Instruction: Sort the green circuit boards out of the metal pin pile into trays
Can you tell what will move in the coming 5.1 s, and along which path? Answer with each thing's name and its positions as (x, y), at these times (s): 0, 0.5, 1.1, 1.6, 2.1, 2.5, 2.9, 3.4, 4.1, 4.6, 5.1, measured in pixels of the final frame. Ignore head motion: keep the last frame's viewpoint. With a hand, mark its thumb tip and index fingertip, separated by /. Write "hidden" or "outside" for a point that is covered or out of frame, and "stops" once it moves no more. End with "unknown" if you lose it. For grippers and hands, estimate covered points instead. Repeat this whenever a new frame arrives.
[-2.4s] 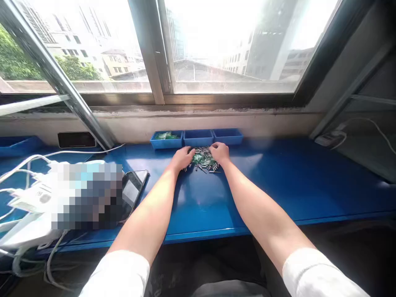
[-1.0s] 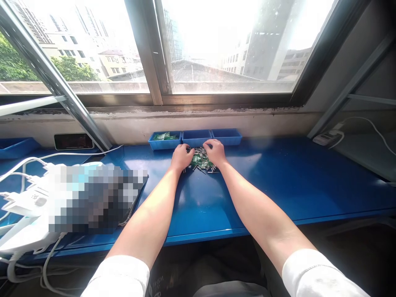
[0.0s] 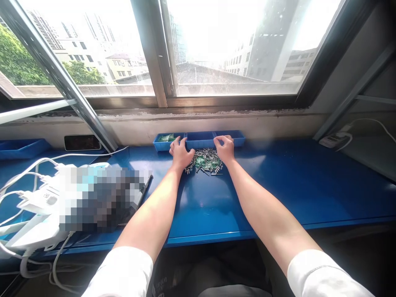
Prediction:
small metal pin: hidden (204, 143) (210, 140) (200, 147) (219, 133) hidden hidden hidden hidden hidden hidden
left hand: (193, 149)/(188, 139) (203, 147)/(203, 140) (197, 144)/(198, 145) (198, 147)/(199, 148) (191, 146)/(191, 143) (195, 151)/(195, 149) (198, 154)/(198, 152) (199, 153)/(200, 150) (202, 150)/(204, 149) (201, 149)/(204, 149) (195, 150)/(194, 146)
right hand: (215, 139)/(214, 141) (207, 140)/(206, 143) (207, 139)/(207, 146) (203, 147)/(201, 146) (220, 142)/(222, 133) (217, 145)/(216, 140) (204, 153)/(205, 152) (207, 147)/(205, 148) (204, 144)/(205, 148) (203, 145)/(203, 147) (207, 147)/(207, 136)

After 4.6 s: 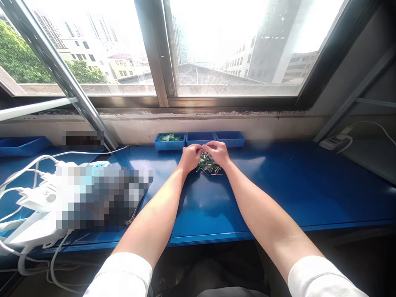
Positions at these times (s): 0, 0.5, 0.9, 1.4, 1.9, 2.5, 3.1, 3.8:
left hand: (202, 150)/(205, 150) (195, 150)/(194, 146) (193, 152)/(194, 148) (201, 153)/(199, 150) (202, 155)/(201, 153) (200, 153)/(199, 148) (202, 148)/(204, 147) (198, 147)/(201, 147)
right hand: (203, 146)/(204, 147) (207, 147)/(208, 137) (208, 146)/(208, 137) (205, 153)/(206, 152) (205, 153)/(205, 154) (205, 151)/(204, 152) (208, 142)/(208, 149) (204, 145)/(204, 146)

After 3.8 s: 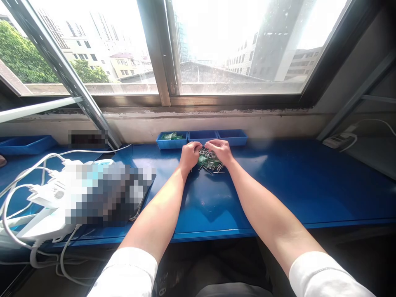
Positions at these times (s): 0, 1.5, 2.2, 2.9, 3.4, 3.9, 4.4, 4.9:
small metal pin: hidden hidden hidden (209, 149) (205, 146) (207, 146) (219, 138) (226, 132)
right hand: (206, 143)/(206, 145) (217, 146)/(216, 142) (210, 149)/(210, 150) (210, 149)/(208, 151) (205, 146)/(205, 147) (209, 143)/(209, 148) (219, 140)/(217, 141) (221, 141)/(225, 134)

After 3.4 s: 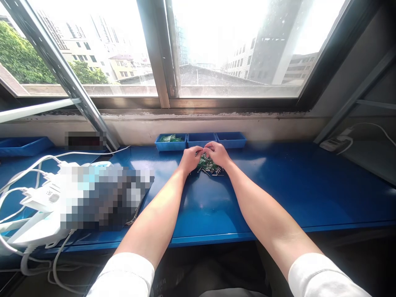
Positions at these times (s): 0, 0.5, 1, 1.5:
small metal pin: (204, 148) (206, 149) (218, 141) (225, 135)
left hand: (203, 151)/(206, 151) (201, 151)/(204, 152) (195, 150)/(195, 147) (195, 152)/(195, 148)
right hand: (204, 149)/(204, 149) (208, 146)/(208, 150) (218, 142)/(216, 143) (220, 144)/(224, 136)

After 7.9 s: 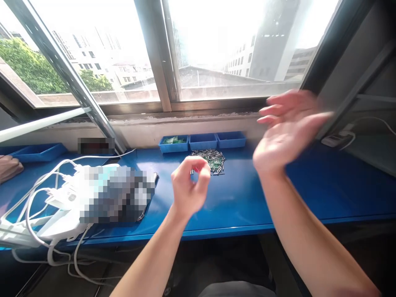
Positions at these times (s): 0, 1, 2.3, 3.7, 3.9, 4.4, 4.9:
small metal pin: hidden hidden (207, 149) (216, 136) (224, 135) hidden hidden
left hand: (203, 159)/(204, 159) (205, 158)/(203, 153) (206, 153)/(208, 153) (195, 153)/(194, 154) (195, 153)/(194, 155) (207, 157)/(200, 151) (207, 158)/(202, 152)
right hand: (293, 124)/(267, 106) (208, 155)/(208, 155) (207, 145)/(212, 151) (219, 144)/(218, 135) (219, 145)/(223, 135) (210, 155)/(211, 152) (209, 156)/(208, 155)

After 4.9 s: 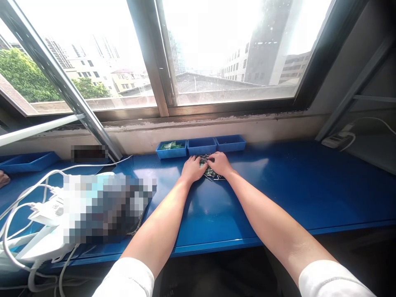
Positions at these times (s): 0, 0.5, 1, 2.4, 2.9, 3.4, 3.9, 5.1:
small metal pin: hidden hidden (207, 157) (206, 155) (206, 150) (220, 141) (226, 140) hidden
left hand: (206, 163)/(201, 157) (206, 163)/(201, 157) (205, 162)/(206, 157) (199, 157)/(204, 157) (193, 155)/(192, 151) (197, 159)/(195, 159) (196, 160)/(189, 159) (202, 163)/(193, 159)
right hand: (209, 161)/(207, 160) (210, 160)/(207, 161) (211, 158)/(206, 158) (208, 156)/(207, 155) (212, 156)/(210, 150) (222, 152)/(222, 142) (223, 154)/(226, 142) (224, 153)/(229, 143)

